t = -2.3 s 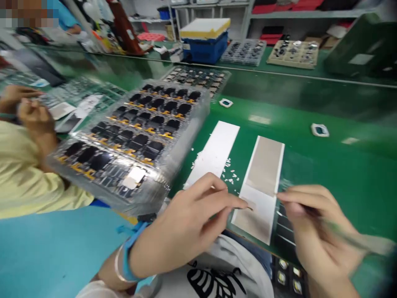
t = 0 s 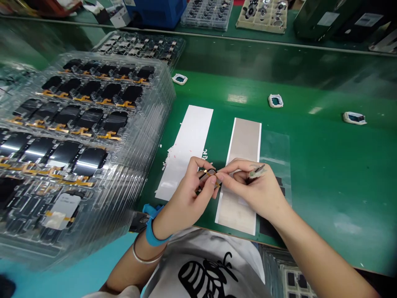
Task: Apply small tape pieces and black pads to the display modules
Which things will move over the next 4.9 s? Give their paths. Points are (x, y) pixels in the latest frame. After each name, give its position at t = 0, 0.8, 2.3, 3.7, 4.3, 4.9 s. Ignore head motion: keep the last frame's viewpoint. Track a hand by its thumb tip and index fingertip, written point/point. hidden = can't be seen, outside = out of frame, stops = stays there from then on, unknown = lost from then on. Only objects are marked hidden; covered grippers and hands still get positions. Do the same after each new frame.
black tweezers with taped handle: (249, 175) (290, 206) (315, 221) (350, 188) outside outside
display module with orange flex cable: (208, 178) hidden (234, 198) (269, 207) (264, 205) (262, 199)
left hand: (216, 175)/(212, 173) (221, 230)/(237, 230) (234, 192)/(239, 192) (274, 214)/(279, 215) (276, 207)/(285, 200) (269, 205)/(283, 174)
right hand: (217, 174)/(218, 179) (258, 200)/(253, 201) (275, 205)/(289, 209) (310, 180)/(316, 182) (344, 191)/(357, 194) (302, 223)/(346, 239)

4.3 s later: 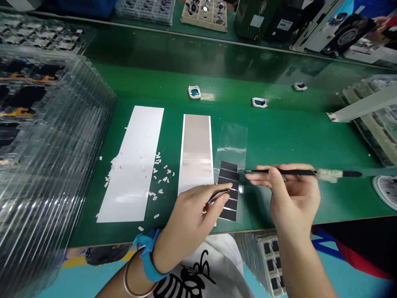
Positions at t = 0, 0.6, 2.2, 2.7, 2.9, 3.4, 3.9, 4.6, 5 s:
black tweezers with taped handle: (303, 172) (293, 237) hidden hidden hidden (198, 216) (185, 204) (191, 163) (192, 174)
display module with orange flex cable: (218, 196) (209, 193) hidden outside stops
left hand: (225, 196)/(233, 187) (212, 197)/(222, 165) unknown
right hand: (272, 168)/(281, 169) (235, 208)/(258, 215) unknown

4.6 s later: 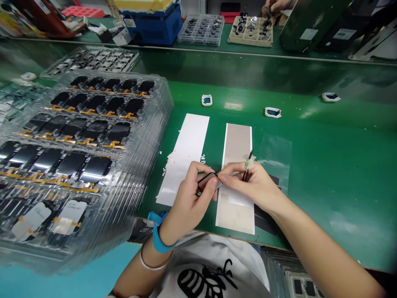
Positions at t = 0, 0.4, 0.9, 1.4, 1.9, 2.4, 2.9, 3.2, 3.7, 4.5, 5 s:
black tweezers with taped handle: (247, 169) (243, 178) (287, 196) (279, 202) (278, 213) (290, 216) (290, 215) (288, 213) (356, 201) (341, 182) (347, 183)
display module with orange flex cable: (208, 181) (210, 181) (219, 185) (222, 185) (221, 185) (221, 188) (221, 189) (221, 188) (227, 193) (269, 213) (263, 214)
left hand: (216, 177)/(212, 177) (215, 178)/(213, 178) (222, 183)/(219, 184) (226, 186)/(224, 186) (226, 186)/(223, 186) (217, 177)/(220, 182) (218, 179)/(220, 183) (219, 180)/(219, 184) (238, 188)/(226, 188) (273, 216)/(274, 218) (267, 215)/(275, 215)
right hand: (217, 178)/(219, 187) (217, 179)/(216, 182) (263, 190)/(256, 199) (250, 194)/(247, 200) (244, 204)/(247, 204) (261, 198)/(272, 203) (258, 197)/(271, 203) (259, 196)/(270, 201) (321, 182)/(328, 187) (302, 175)/(311, 178) (310, 174)/(321, 178)

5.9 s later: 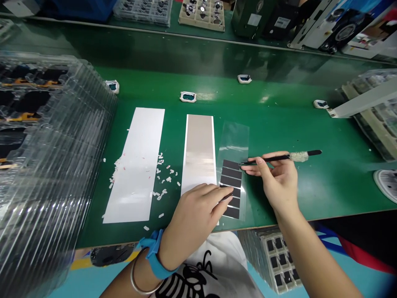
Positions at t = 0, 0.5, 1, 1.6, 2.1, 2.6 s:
black tweezers with taped handle: (281, 157) (296, 217) (283, 221) (279, 215) (280, 214) (278, 218)
display module with orange flex cable: (226, 195) (208, 191) (206, 191) (206, 188) stops
left hand: (229, 198)/(236, 192) (213, 188)/(225, 165) (212, 194)/(221, 159) (211, 192)/(219, 158) stops
right hand: (255, 156)/(265, 157) (242, 201)/(262, 206) (233, 200)/(256, 207) (232, 198)/(254, 203) (233, 198)/(253, 202) (232, 201)/(253, 204)

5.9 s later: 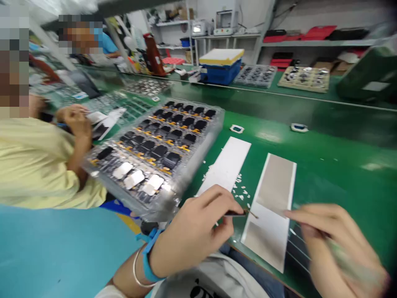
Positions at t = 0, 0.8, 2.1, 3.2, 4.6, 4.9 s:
black tweezers with taped handle: (332, 247) (253, 223) (263, 217) (278, 207) (366, 288) outside
display module with orange flex cable: (234, 213) (240, 199) (243, 198) (243, 199) hidden (273, 237)
small beige tape piece: hidden hidden hidden hidden (282, 246) (298, 250)
left hand: (225, 214)/(242, 215) (247, 199)/(249, 200) (248, 199)/(250, 196) (245, 196)/(244, 197) (265, 274)/(275, 280) (279, 240)/(281, 241)
right hand: (304, 230)/(284, 220) (257, 202)/(251, 195) (258, 195)/(253, 194) (250, 199)/(249, 202) (307, 258)/(304, 258) (341, 268)/(358, 278)

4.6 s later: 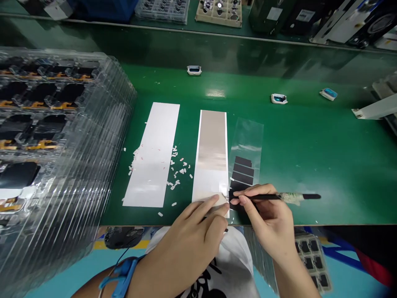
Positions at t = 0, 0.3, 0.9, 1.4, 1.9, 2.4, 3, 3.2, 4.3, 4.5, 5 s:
black tweezers with taped handle: (276, 196) (292, 201) (279, 209) (279, 208) (277, 206) (277, 205) (329, 176) (304, 154) (341, 167) (327, 208) (294, 213)
display module with orange flex cable: hidden (211, 199) (211, 190) (211, 190) (210, 190) (210, 190) (222, 197) (244, 195) (233, 187) (221, 182) (211, 180)
small beige tape piece: (223, 198) (232, 197) (215, 192) (214, 191) (214, 191) (214, 190) (220, 202) hidden hidden hidden hidden
left hand: (214, 230)/(224, 227) (215, 200)/(218, 198) (208, 185)/(212, 184) (209, 186)/(212, 186) (209, 184)/(213, 186) (210, 183)/(209, 186) (231, 194)/(225, 192) (245, 199)/(249, 198) (241, 189)/(246, 180) (225, 182)/(236, 166) (216, 181)/(227, 157)
right hand: (242, 196)/(240, 198) (261, 194)/(271, 195) (244, 194)/(257, 200) (241, 195)/(256, 199) (241, 193)/(255, 199) (241, 193)/(255, 198) (282, 166)/(300, 167) (272, 155)/(280, 155) (294, 161)/(311, 163) (263, 191)/(293, 194) (240, 193)/(262, 198)

